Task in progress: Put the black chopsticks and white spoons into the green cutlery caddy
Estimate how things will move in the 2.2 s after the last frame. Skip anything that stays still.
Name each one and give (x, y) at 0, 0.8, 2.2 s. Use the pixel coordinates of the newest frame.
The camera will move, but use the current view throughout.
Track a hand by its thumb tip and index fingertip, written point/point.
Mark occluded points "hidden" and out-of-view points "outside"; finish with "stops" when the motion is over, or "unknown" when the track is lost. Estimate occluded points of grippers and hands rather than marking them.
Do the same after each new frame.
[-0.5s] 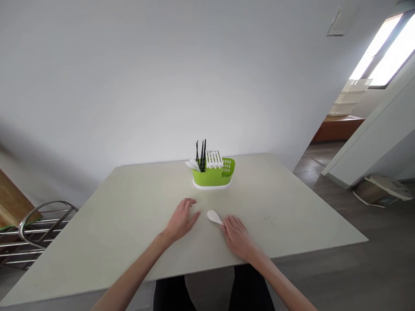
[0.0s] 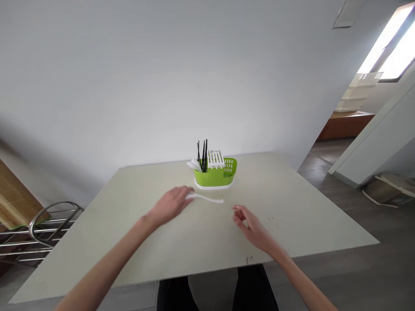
left hand: (193, 200)/(194, 194) (204, 168)/(198, 165) (169, 214)/(166, 205)
right hand: (235, 217)/(232, 211) (248, 213)/(246, 213) (230, 188)/(227, 176)

